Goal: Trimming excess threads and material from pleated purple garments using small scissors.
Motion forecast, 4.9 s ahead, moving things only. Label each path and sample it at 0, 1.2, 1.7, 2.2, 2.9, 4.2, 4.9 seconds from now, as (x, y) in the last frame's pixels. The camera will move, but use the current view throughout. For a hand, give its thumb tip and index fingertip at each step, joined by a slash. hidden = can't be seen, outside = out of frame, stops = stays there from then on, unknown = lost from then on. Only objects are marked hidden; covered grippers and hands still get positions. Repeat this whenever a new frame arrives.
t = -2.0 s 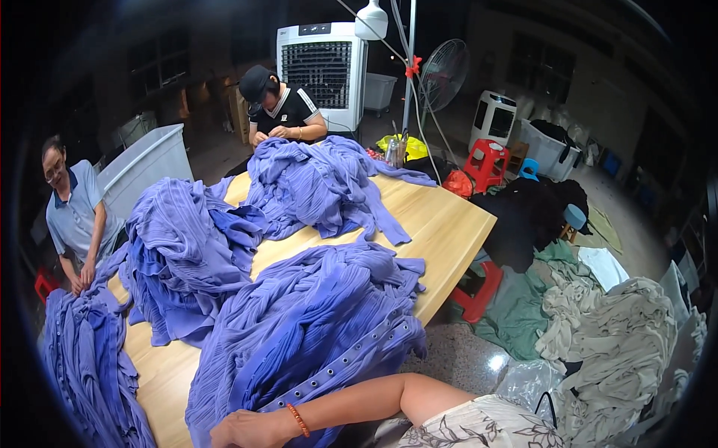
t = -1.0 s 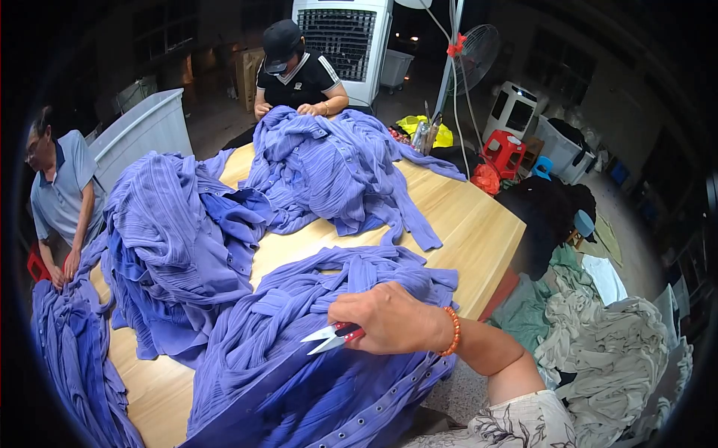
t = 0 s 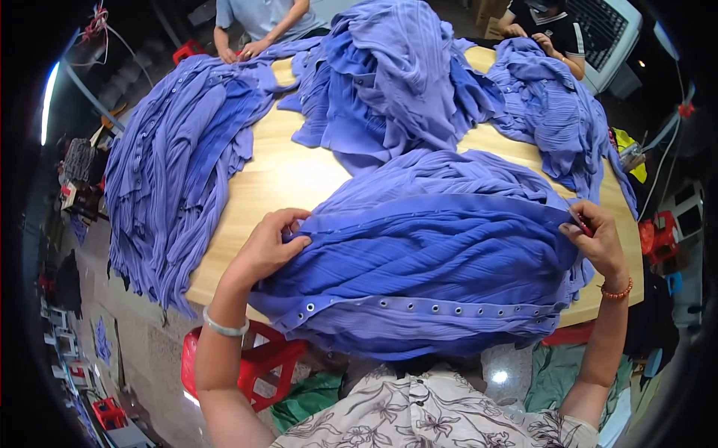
small red thread snips: (580, 221) (572, 293) (560, 286) (517, 245) (498, 209) (444, 351) (501, 311)
pleated purple cardigan: (426, 235) (419, 243) (422, 240) (414, 215) (375, 188) (400, 194) (400, 194)
stack of purple garments: (421, 286) (421, 286) (420, 285) (409, 253) (386, 244) (387, 245) (396, 247)
left hand: (306, 242)/(308, 220) (258, 307)/(263, 293) (376, 330)/(366, 287) (345, 298)/(327, 261) (303, 271)/(281, 240) (394, 338)/(403, 324) (396, 298)/(413, 298)
right hand: (563, 228)/(572, 225) (568, 290)/(568, 272) (553, 291)/(559, 262) (499, 246)/(506, 215) (479, 202)/(487, 175) (432, 357)/(438, 338) (488, 315)/(503, 284)

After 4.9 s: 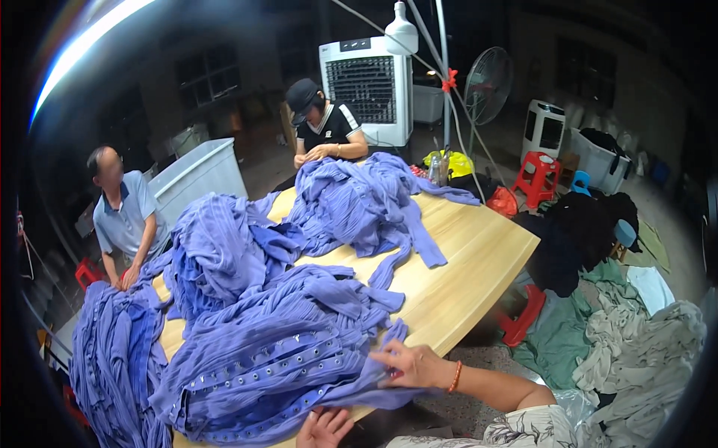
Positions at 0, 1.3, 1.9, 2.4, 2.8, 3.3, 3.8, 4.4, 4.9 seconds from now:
small red thread snips: (392, 373) (404, 318) (405, 322) (355, 292) (271, 309) (304, 312) (351, 257) (389, 211) (395, 209)
pleated purple cardigan: (275, 342) (271, 344) (256, 348) (249, 356) (262, 358) (286, 361) (311, 350) stops
stack of purple garments: (292, 381) (288, 374) (281, 378) (271, 382) (290, 386) (310, 387) (301, 397) stops
left hand: (312, 414)/(328, 408) (368, 368)/(375, 359) (349, 399)/(356, 390) (197, 364)/(191, 357) (210, 349)/(207, 351) (228, 358)/(221, 357) (217, 387)/(254, 358) (204, 338)/(290, 326) (274, 289)/(321, 286)
right hand: (386, 383)/(373, 356) (402, 323)/(406, 325) (407, 330)/(404, 321) (363, 293)/(348, 288) (276, 311)/(274, 308) (306, 312)/(295, 307) (355, 266)/(352, 261) (379, 215)/(399, 194) (386, 209)/(388, 205)

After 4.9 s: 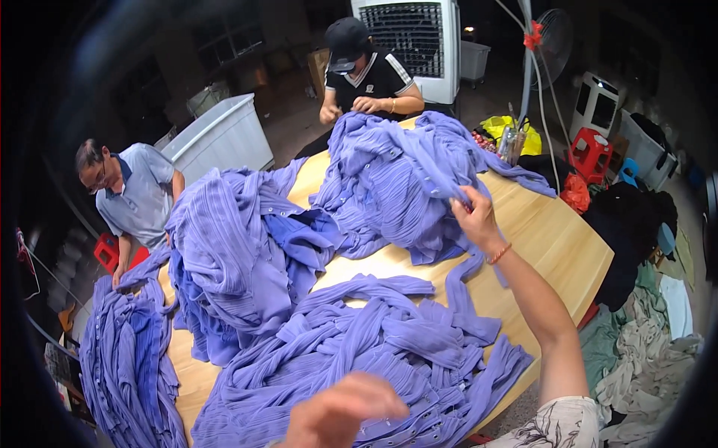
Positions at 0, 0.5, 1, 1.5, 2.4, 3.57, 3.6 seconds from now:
small red thread snips: (464, 203) (432, 422) hidden hidden outside (487, 309) (474, 307)
pleated purple cardigan: (409, 185) (403, 217) (370, 203) (394, 196) (493, 304) (419, 367) (415, 367)
left hand: (304, 431)/(383, 404) (356, 314)/(389, 308) (245, 232)/(229, 209) (288, 259)/(283, 244) (456, 365)/(461, 335) (366, 432)/(374, 406) (372, 425)/(380, 401)
right hand: (452, 203)/(455, 195) (407, 425)/(414, 407) (423, 256)/(424, 238) (446, 193)/(448, 200) outside (468, 322)/(456, 311) (463, 316)/(452, 303)

